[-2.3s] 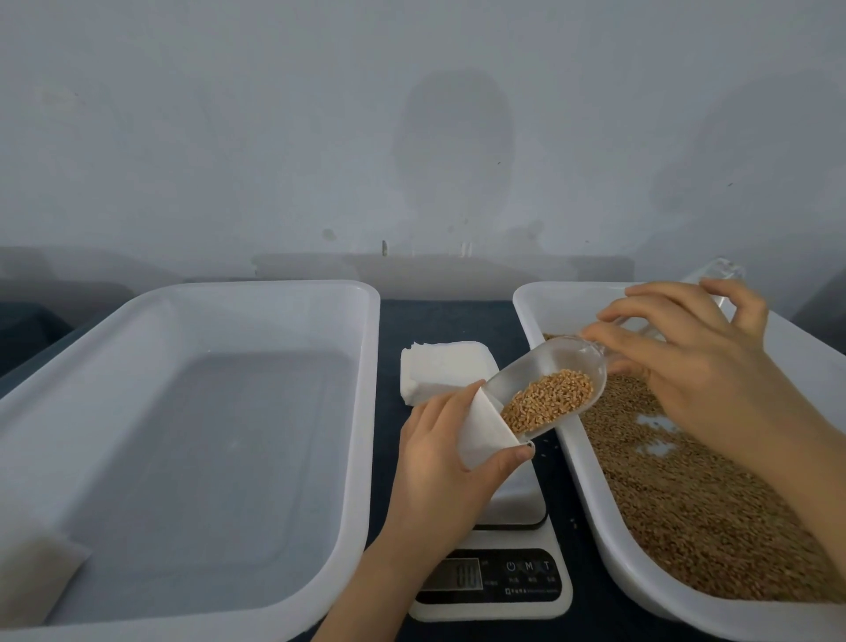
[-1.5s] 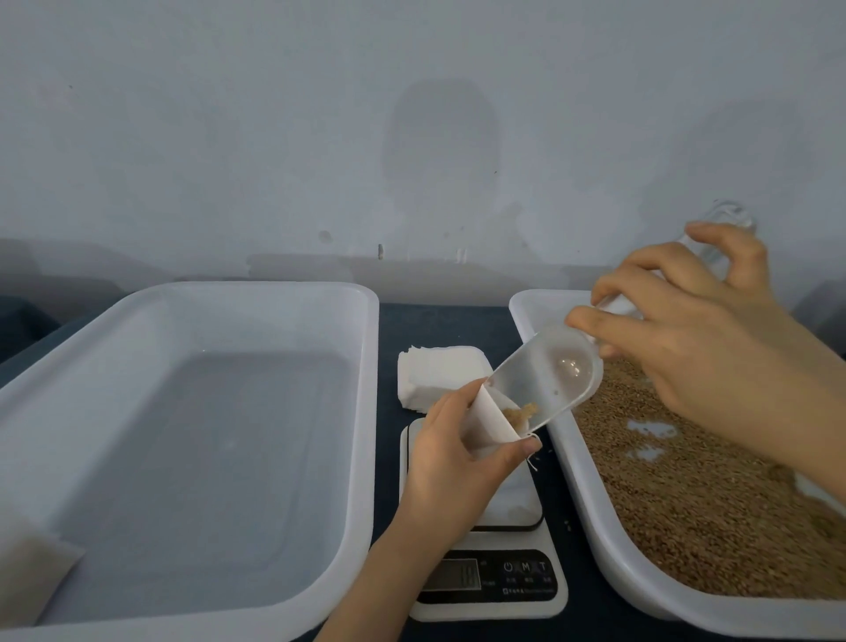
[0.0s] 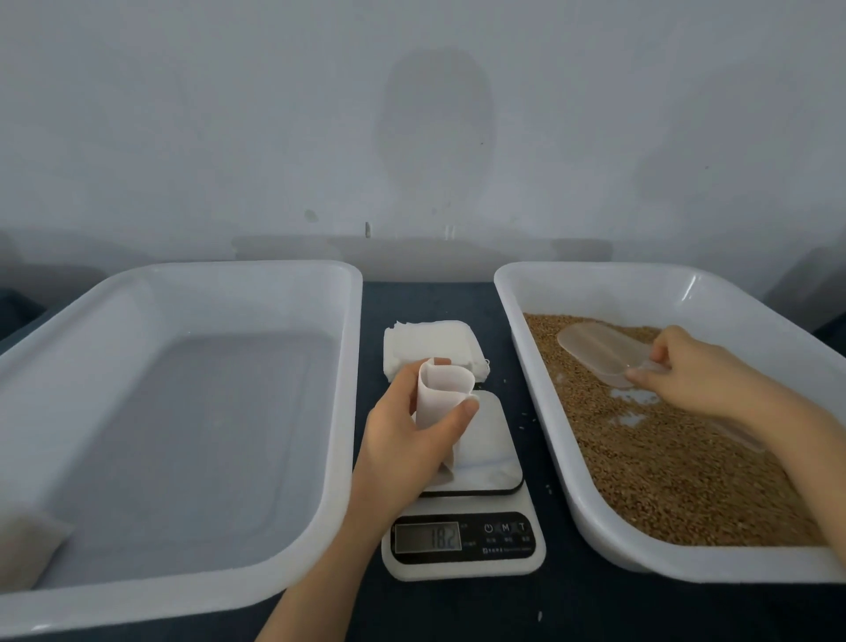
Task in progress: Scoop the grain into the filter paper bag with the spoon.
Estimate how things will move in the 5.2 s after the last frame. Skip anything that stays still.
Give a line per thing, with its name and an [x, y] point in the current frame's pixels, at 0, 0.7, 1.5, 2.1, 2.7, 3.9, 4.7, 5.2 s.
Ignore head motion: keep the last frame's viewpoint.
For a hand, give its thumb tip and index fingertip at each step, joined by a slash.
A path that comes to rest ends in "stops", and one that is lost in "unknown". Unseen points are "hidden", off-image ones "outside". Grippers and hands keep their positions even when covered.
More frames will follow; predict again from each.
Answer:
clear plastic scoop: [645, 372] [644, 396] [627, 420] [620, 394] [643, 342] [569, 313] [548, 289] [560, 254]
left hand: [471, 399]/[448, 361] [472, 400]/[449, 364] [474, 403]/[452, 369] [472, 401]/[451, 369] [474, 398]/[447, 352] [485, 396]/[457, 352] [485, 395]/[456, 349] [479, 392]/[445, 344]
right hand: [623, 378]/[647, 370] [622, 406]/[615, 352] [601, 436]/[593, 386] [613, 400]/[595, 390] [609, 373]/[621, 317] [556, 343]/[507, 286] [538, 327]/[497, 294] [574, 272]/[561, 220]

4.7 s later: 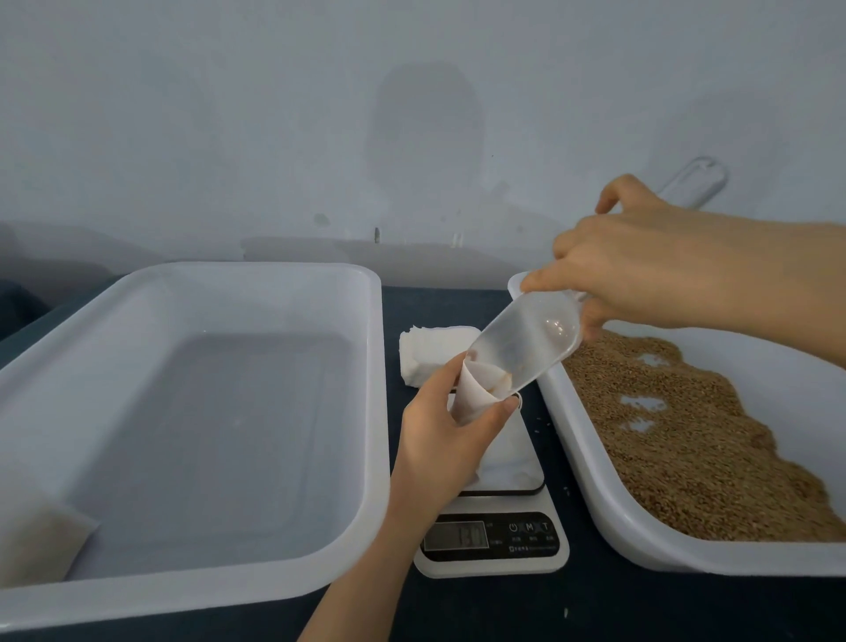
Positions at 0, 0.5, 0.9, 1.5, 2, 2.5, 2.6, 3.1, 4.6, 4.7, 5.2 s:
clear plastic scoop: [578, 298] [590, 265] [660, 352] [662, 389] [658, 401] [666, 399] [669, 387] [673, 330] [655, 357] [661, 377] [664, 407]
right hand: [567, 334]/[526, 301] [603, 282]/[592, 233] [637, 376]/[647, 326] [646, 399]/[637, 361] [647, 408]/[619, 376] [647, 415]/[633, 361] [652, 405]/[638, 353] [663, 361]/[626, 287] [634, 375]/[632, 323] [639, 391]/[641, 347] [648, 412]/[657, 406]

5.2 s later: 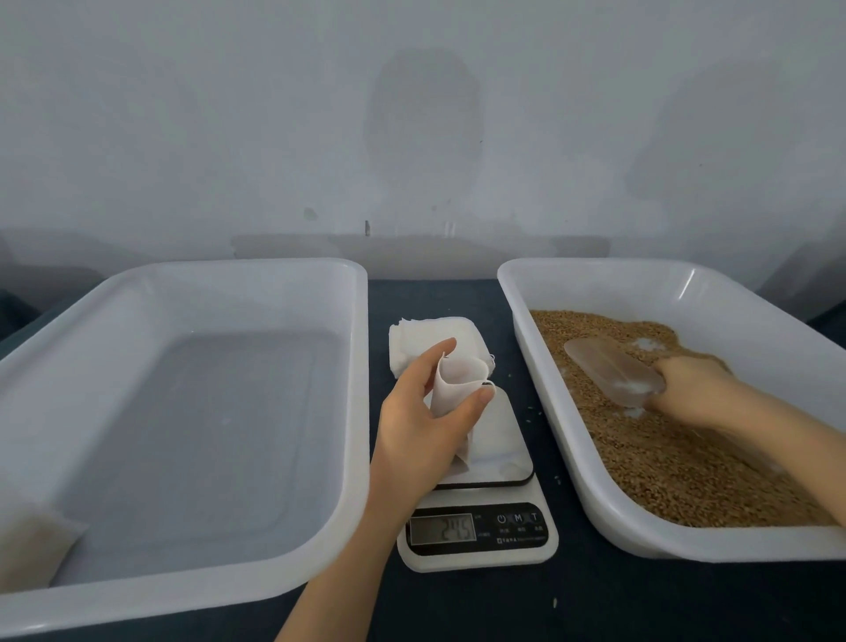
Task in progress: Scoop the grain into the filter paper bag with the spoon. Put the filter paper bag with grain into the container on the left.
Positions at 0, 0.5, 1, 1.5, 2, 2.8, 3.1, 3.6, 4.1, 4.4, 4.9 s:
white filter paper bag: [457, 400] [454, 403] [468, 397] [482, 400] [472, 397] [472, 396] [471, 396] [472, 397] [472, 397] [471, 397] [476, 385]
left hand: [491, 386]/[458, 337] [480, 397]/[454, 336] [445, 377]/[452, 385] [466, 382]/[461, 371] [453, 386]/[458, 378] [435, 368]/[453, 370] [433, 367]/[454, 372] [432, 365]/[451, 371] [432, 365]/[451, 371] [440, 367]/[453, 369] [455, 372]/[452, 374]
right hand: [642, 397]/[650, 391] [451, 396]/[451, 391] [483, 362]/[485, 361] [487, 367]/[486, 371] [486, 370]/[490, 375] [487, 360]/[484, 364] [486, 359]/[485, 363] [487, 359]/[484, 364] [485, 358]/[483, 363] [486, 360]/[484, 366] [485, 345]/[481, 355]

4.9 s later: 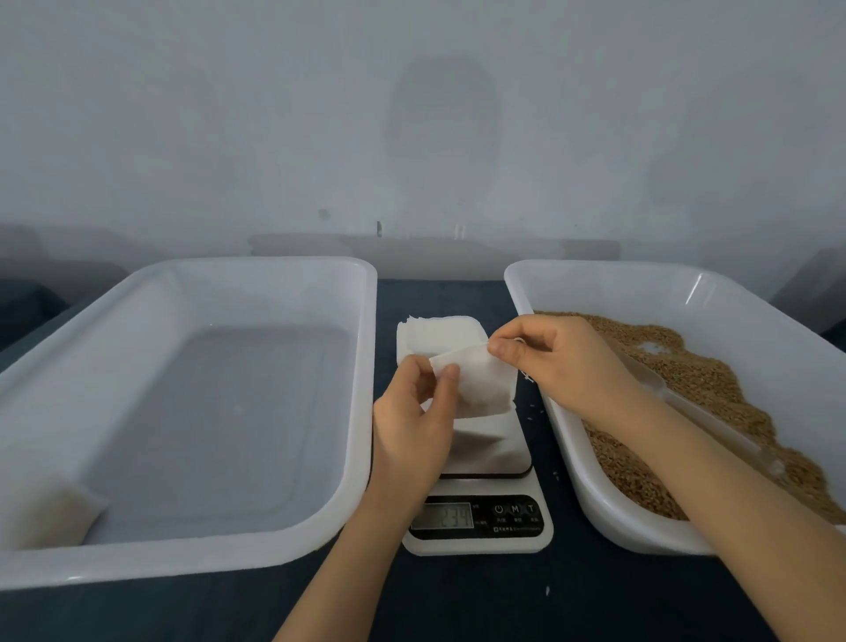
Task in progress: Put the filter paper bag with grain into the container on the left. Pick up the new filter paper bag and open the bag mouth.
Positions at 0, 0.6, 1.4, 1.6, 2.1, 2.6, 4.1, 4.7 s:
white filter paper bag: [477, 380] [433, 403] [55, 494] [85, 505] stops
white filter paper bag: hidden hidden hidden hidden hidden [453, 335] [504, 353] [506, 365]
left hand: [457, 367]/[454, 369] [393, 362]/[387, 388] [6, 490]/[12, 467] [45, 448]/[36, 429] [455, 327]/[448, 321] [438, 312]/[435, 318] [454, 337]/[466, 315] [491, 376]/[497, 369]
right hand: [486, 342]/[482, 351] [508, 317]/[478, 326] [506, 334]/[481, 340] [507, 331]/[486, 338] [540, 309]/[517, 312] [535, 306]/[513, 310] [516, 301]/[505, 315] [496, 329]/[489, 319]

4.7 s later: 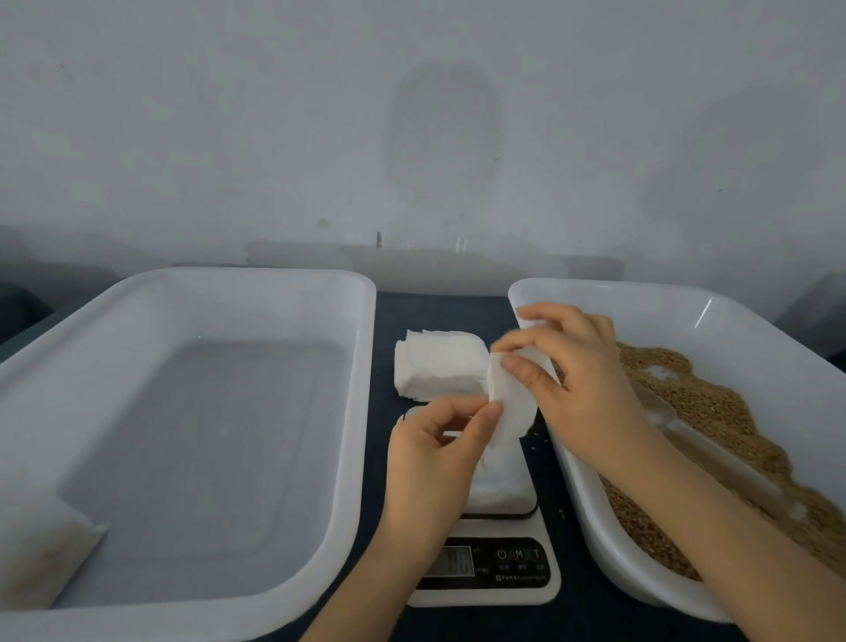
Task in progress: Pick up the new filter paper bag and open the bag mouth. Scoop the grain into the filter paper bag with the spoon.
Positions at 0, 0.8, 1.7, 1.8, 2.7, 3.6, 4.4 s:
clear plastic scoop: [675, 425] [675, 425] [675, 425] [675, 425] [675, 425] [666, 435] [654, 455]
white filter paper bag: [513, 396] [456, 394] [477, 364] [481, 365] [474, 413] stops
left hand: [496, 408]/[503, 400] [487, 403]/[496, 414] [440, 381]/[426, 373] [428, 383]/[424, 375] [517, 437]/[472, 367] [510, 434]/[475, 372] [509, 436]/[477, 375]
right hand: [502, 356]/[495, 345] [480, 384]/[476, 379] [501, 358]/[487, 361] [497, 359]/[488, 361] [494, 411]/[477, 411] [637, 426]/[684, 422] [613, 465]/[596, 399]

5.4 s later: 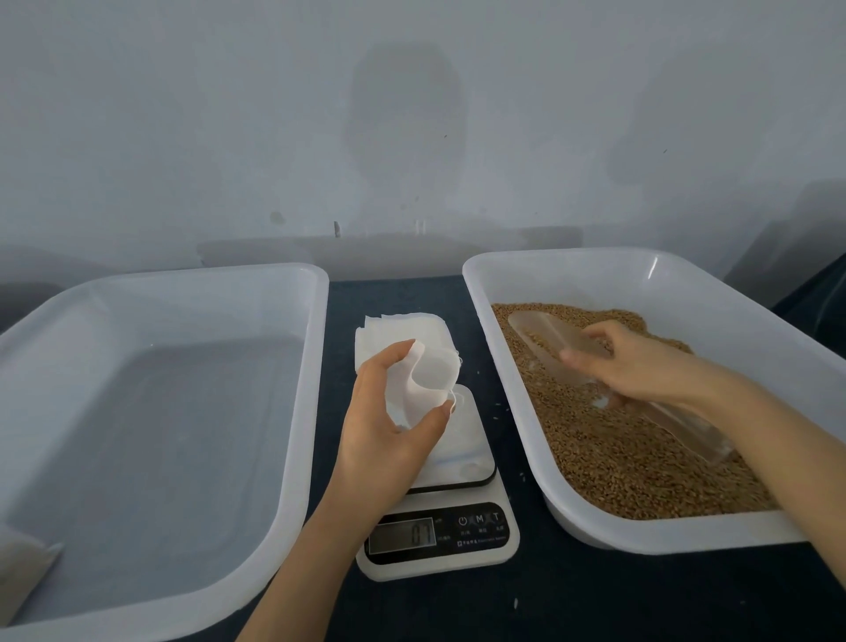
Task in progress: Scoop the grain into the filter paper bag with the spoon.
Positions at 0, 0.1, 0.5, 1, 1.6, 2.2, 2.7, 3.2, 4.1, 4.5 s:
clear plastic scoop: [600, 376] [603, 373] [611, 334] [566, 329] [564, 328] [539, 305] [504, 283] [618, 299] [614, 357] [616, 359]
white filter paper bag: [420, 384] [420, 384] [425, 384] [422, 389] [433, 391] [433, 394] [429, 390] [423, 395] [425, 402] [425, 402]
left hand: [452, 404]/[412, 345] [453, 403]/[413, 345] [455, 405]/[420, 340] [458, 404]/[419, 346] [472, 409]/[434, 349] [480, 409]/[433, 350] [470, 405]/[426, 358] [457, 396]/[424, 354] [464, 401]/[423, 353] [461, 401]/[421, 353]
right hand: [561, 362]/[576, 332] [559, 378]/[583, 337] [564, 354]/[574, 291] [538, 368]/[521, 293] [533, 374]/[507, 308] [506, 342]/[475, 298] [485, 326]/[459, 296] [579, 336]/[595, 259] [570, 387]/[580, 317] [572, 389]/[579, 320]

